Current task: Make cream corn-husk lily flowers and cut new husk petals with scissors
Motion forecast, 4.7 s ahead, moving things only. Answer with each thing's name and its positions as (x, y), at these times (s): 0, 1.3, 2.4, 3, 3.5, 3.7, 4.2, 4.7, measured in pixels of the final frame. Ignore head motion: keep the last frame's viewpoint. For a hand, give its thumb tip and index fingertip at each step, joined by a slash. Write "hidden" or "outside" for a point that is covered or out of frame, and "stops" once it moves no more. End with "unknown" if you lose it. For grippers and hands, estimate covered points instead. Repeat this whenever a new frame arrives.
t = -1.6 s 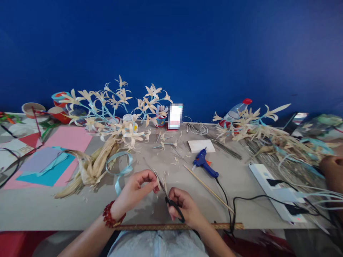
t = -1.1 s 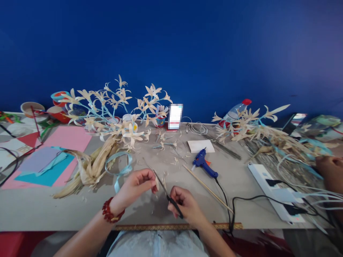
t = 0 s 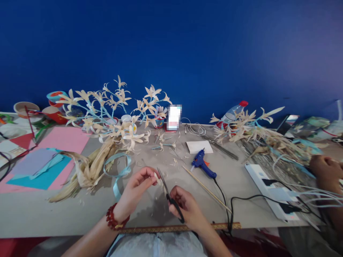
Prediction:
black-handled scissors: (168, 196) (168, 199) (180, 199) (180, 199) (180, 199) (180, 196) (178, 199) (171, 204)
small cream husk petal: (156, 178) (158, 178) (164, 182) (163, 172) (154, 169) (155, 169) (160, 179) (159, 181)
left hand: (156, 176)/(155, 179) (158, 177)/(157, 181) (164, 180)/(162, 182) (162, 174)/(161, 176) (157, 169)/(155, 171) (157, 170)/(157, 172) (162, 179)/(159, 180) (164, 182)/(162, 183)
right hand: (171, 206)/(173, 202) (168, 211)/(172, 207) (168, 180)/(161, 178) (168, 174)/(163, 173) (182, 196)/(185, 188) (189, 203)/(189, 197) (177, 202)/(183, 199) (171, 209)/(179, 204)

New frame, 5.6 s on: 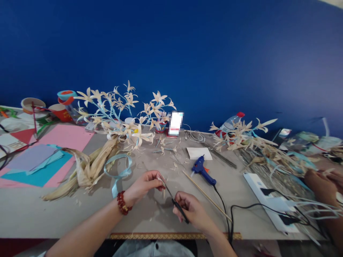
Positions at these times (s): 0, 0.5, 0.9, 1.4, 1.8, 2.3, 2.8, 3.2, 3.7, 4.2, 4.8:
black-handled scissors: (174, 202) (174, 200) (182, 192) (183, 194) (169, 192) stops
small cream husk petal: (161, 181) (162, 181) (164, 181) (164, 179) (163, 176) (163, 169) (162, 173) (165, 171) (167, 170) (163, 172) (163, 172)
left hand: (166, 182)/(164, 183) (166, 182)/(164, 184) (165, 178)/(164, 181) (162, 174)/(161, 179) (160, 172)/(159, 175) (161, 172)/(162, 169) (159, 174)/(161, 177) (161, 172)/(165, 173) (156, 169)/(160, 171) (158, 173)/(160, 175) (156, 172)/(158, 177)
right hand: (170, 208)/(179, 207) (171, 205)/(180, 207) (188, 197)/(189, 195) (189, 201)/(188, 193) (170, 179)/(168, 178) (169, 170)/(165, 171) (164, 175)/(164, 178) (168, 173)/(167, 176) (171, 172)/(170, 175) (168, 174)/(166, 177) (168, 175)/(167, 177)

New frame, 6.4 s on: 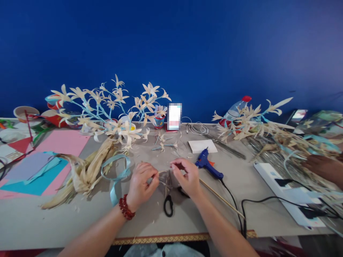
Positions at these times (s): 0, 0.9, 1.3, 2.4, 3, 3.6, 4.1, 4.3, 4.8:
small cream husk petal: (168, 169) (164, 171) (162, 171) (162, 172) (173, 167) (162, 172) (161, 171) (166, 172) (174, 168)
right hand: (173, 166)/(170, 165) (170, 168)/(169, 170) (165, 172)/(165, 174) (167, 172)/(166, 174) (174, 166)/(173, 166) (164, 175)/(164, 178) (163, 174)/(162, 176) (170, 170)/(169, 174) (174, 167)/(172, 170)

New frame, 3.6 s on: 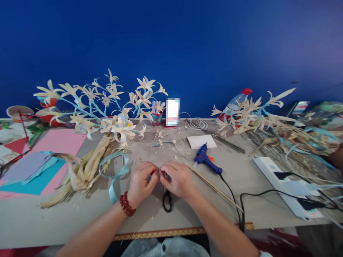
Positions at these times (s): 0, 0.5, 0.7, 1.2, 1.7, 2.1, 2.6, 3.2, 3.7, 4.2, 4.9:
small cream husk petal: (159, 169) (158, 169) (164, 169) (171, 165) (169, 161) (160, 145) hidden hidden hidden hidden hidden
left hand: (156, 172)/(159, 177) (156, 171)/(158, 174) (153, 169)/(155, 174) (153, 169)/(155, 172) (154, 169)/(157, 169) (157, 175)/(160, 179) (157, 175)/(161, 180) (155, 194)/(167, 186) (103, 186)/(108, 176) (160, 193)/(167, 193) (157, 192)/(158, 192)
right hand: (162, 172)/(162, 175) (160, 171)/(160, 173) (167, 167)/(166, 171) (171, 164)/(170, 167) (169, 162)/(167, 163) (162, 148)/(161, 149) (170, 150)/(168, 151) (171, 175)/(169, 182) (188, 177)/(183, 173) (182, 190)/(176, 184) (185, 188)/(179, 184)

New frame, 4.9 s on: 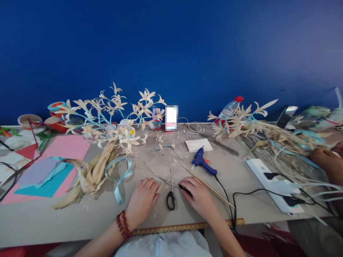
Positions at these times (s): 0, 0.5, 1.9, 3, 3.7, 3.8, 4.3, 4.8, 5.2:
black-handled scissors: (173, 187) (176, 189) (167, 200) (164, 198) (165, 198) (163, 198) (162, 198) (162, 197) (168, 188)
narrow cream husk piece: hidden (155, 186) (151, 178) (154, 183) (155, 184) (155, 182) (156, 180) stops
left hand: (159, 192)/(160, 192) (147, 183)/(147, 186) (152, 182)/(151, 184) (155, 185)/(153, 187) (154, 184)/(153, 188) (154, 183)/(153, 187) (156, 181)/(155, 187) (156, 180)/(155, 186) (157, 180)/(158, 185)
right hand: (184, 188)/(179, 185) (178, 195)/(180, 189) (166, 206)/(173, 206) (163, 204)/(171, 205) (164, 204)/(170, 204) (163, 205)/(168, 205) (161, 203)/(167, 206) (160, 202)/(167, 205) (163, 195)/(171, 196)

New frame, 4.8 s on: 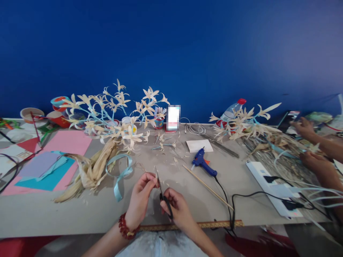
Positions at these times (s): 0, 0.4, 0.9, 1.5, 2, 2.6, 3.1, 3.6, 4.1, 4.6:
black-handled scissors: (161, 196) (168, 187) (171, 177) (170, 182) (165, 194) (165, 195) (166, 197) (167, 198) (168, 198) (172, 186)
narrow cream husk piece: (156, 178) (158, 179) (162, 186) (161, 184) (159, 180) (158, 180) (157, 179) (158, 181) (158, 181) (159, 179)
left hand: (156, 178)/(155, 184) (157, 178)/(158, 183) (162, 187)/(161, 186) (158, 181)/(159, 187) (157, 180)/(157, 187) (158, 181)/(156, 187) (159, 182)/(155, 190) (159, 183)/(155, 190) (160, 183)/(155, 190) (160, 179)/(158, 183)
right hand: (160, 200)/(167, 204) (163, 194)/(170, 195) (162, 188)/(170, 182) (162, 191)/(170, 188) (163, 205)/(168, 200) (162, 205)/(169, 201) (165, 207)/(171, 203) (167, 208)/(172, 203) (168, 209)/(174, 205) (164, 198)/(170, 191)

